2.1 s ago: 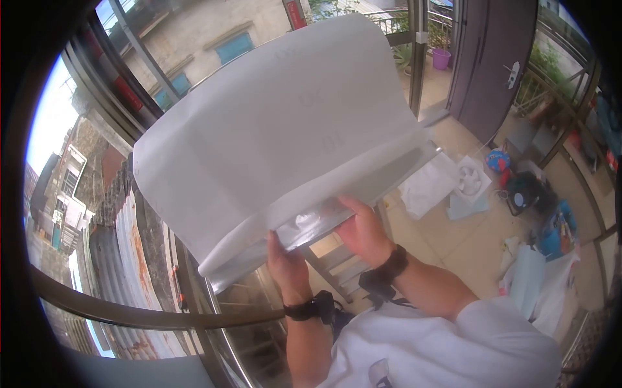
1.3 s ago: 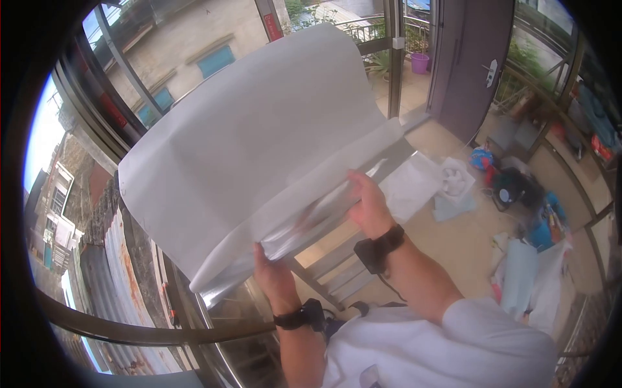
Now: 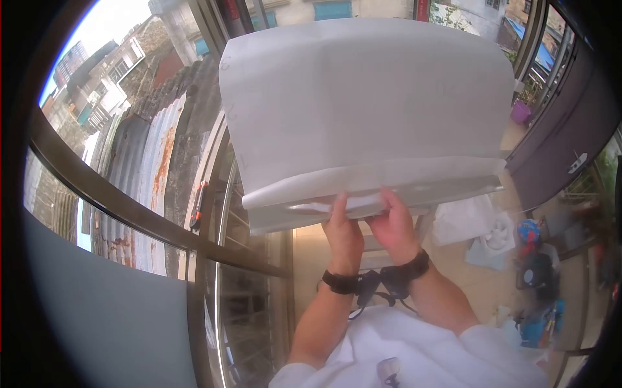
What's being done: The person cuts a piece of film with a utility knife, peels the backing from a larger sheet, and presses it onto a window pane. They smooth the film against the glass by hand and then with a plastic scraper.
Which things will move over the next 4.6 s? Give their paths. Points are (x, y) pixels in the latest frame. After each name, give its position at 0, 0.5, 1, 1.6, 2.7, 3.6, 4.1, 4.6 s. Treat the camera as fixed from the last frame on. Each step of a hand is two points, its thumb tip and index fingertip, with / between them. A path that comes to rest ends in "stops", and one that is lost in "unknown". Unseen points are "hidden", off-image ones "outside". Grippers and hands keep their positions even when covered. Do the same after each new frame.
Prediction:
large frosted window film sheet: (364, 116) (362, 115) (361, 116) (361, 119) (397, 116) (329, 16) outside (267, 49)
left hand: (344, 195)/(344, 187) (338, 203)/(338, 191) (309, 198)/(308, 189) (236, 208)/(239, 203) (263, 226)/(266, 220) (145, 37)/(141, 35) outside outside/(175, 13)
right hand: (385, 187)/(375, 183) (386, 186)/(377, 181) (381, 190)/(378, 188) (385, 190)/(381, 184) (406, 215)/(412, 196) (458, 162)/(475, 152) (435, 139)/(435, 126) (443, 136)/(445, 128)

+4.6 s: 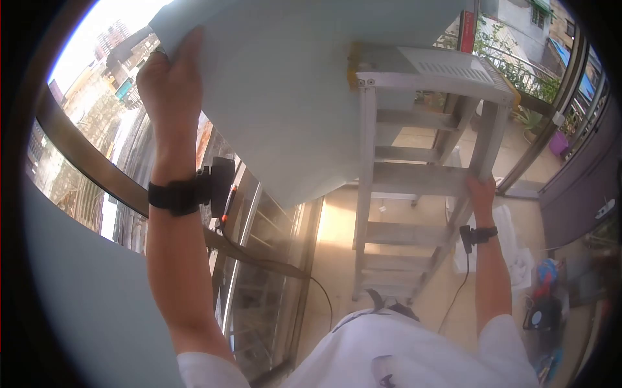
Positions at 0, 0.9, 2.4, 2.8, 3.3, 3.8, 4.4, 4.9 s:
large frosted window film sheet: (287, 87) (281, 240) (229, 71) (205, 58) (181, 1) hidden hidden hidden
left hand: (195, 32)/(191, 45) (212, 176)/(208, 165) (127, 59)/(129, 68) (142, 57)/(144, 60) (124, 24)/(124, 24) unknown
right hand: (470, 177)/(474, 167) (460, 166)/(464, 165) (406, 38)/(413, 50) (406, 43)/(412, 52) (404, 37)/(404, 48) (390, 27)/(399, 46) outside outside

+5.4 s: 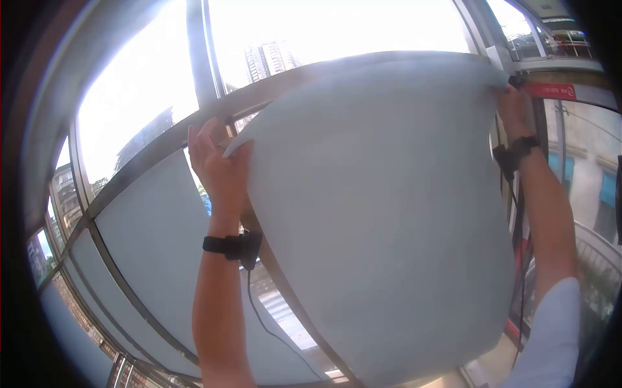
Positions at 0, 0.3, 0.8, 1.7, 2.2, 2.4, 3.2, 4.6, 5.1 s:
large frosted window film sheet: (384, 213) (378, 203) (377, 198) (372, 214) (378, 223) (383, 218) (384, 218) (371, 219) (368, 222)
left hand: (246, 144)/(234, 138) (250, 135)/(221, 115) (252, 138)/(235, 139) (259, 134)/(243, 132) (332, 190)/(305, 160) (326, 164)/(287, 147) (330, 159)/(286, 139) (331, 160)/(288, 139) (346, 246)/(317, 231)
right hand: (491, 86)/(494, 82) (477, 85)/(481, 83) (470, 83)/(474, 84) (384, 119)/(414, 89) (385, 121)/(412, 89) (385, 120)/(413, 89) (391, 120)/(419, 92) (339, 150)/(330, 123) (295, 177)/(285, 143)

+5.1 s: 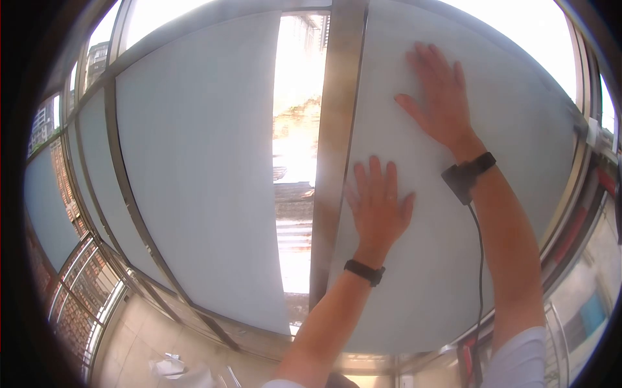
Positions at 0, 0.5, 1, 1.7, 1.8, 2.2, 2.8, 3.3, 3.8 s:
large frosted window film sheet: (452, 179) (446, 193) (440, 206) (449, 189) (450, 187) (449, 183) (472, 180) (477, 185) (475, 184)
left hand: (408, 194)/(390, 163) (395, 261)/(381, 238) (387, 299)/(374, 281) (392, 300)/(377, 283) (393, 299)/(378, 282) (391, 300)/(377, 282) (384, 303)/(370, 289) (387, 304)/(375, 290) (387, 304)/(375, 289)
right hand: (402, 94)/(412, 57) (411, 100)/(425, 44) (429, 72)/(441, 17) unknown

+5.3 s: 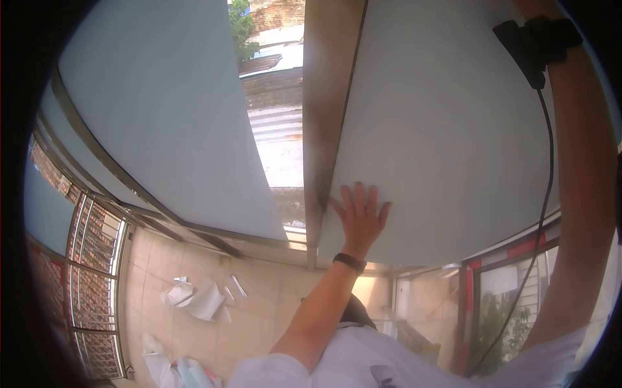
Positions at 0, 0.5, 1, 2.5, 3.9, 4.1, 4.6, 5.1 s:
large frosted window film sheet: hidden hidden (521, 88) (463, 75) (533, 113) (528, 108) (529, 93) (552, 100)

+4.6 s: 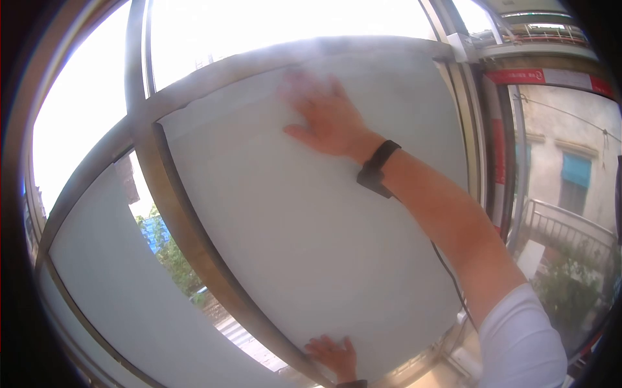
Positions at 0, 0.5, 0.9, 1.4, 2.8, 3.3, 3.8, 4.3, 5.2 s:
large frosted window film sheet: (330, 204) (331, 200) (340, 196) (344, 197) (341, 199) (339, 192) (334, 199) (343, 200) (323, 217)
right hand: (290, 128)/(284, 90) (344, 116)/(350, 79) (430, 73)/(448, 66) (443, 85)/(438, 82) (372, 129)/(379, 88) (371, 100)/(381, 68) (401, 79)/(418, 62) (296, 137)/(299, 97) (354, 107)/(376, 77)

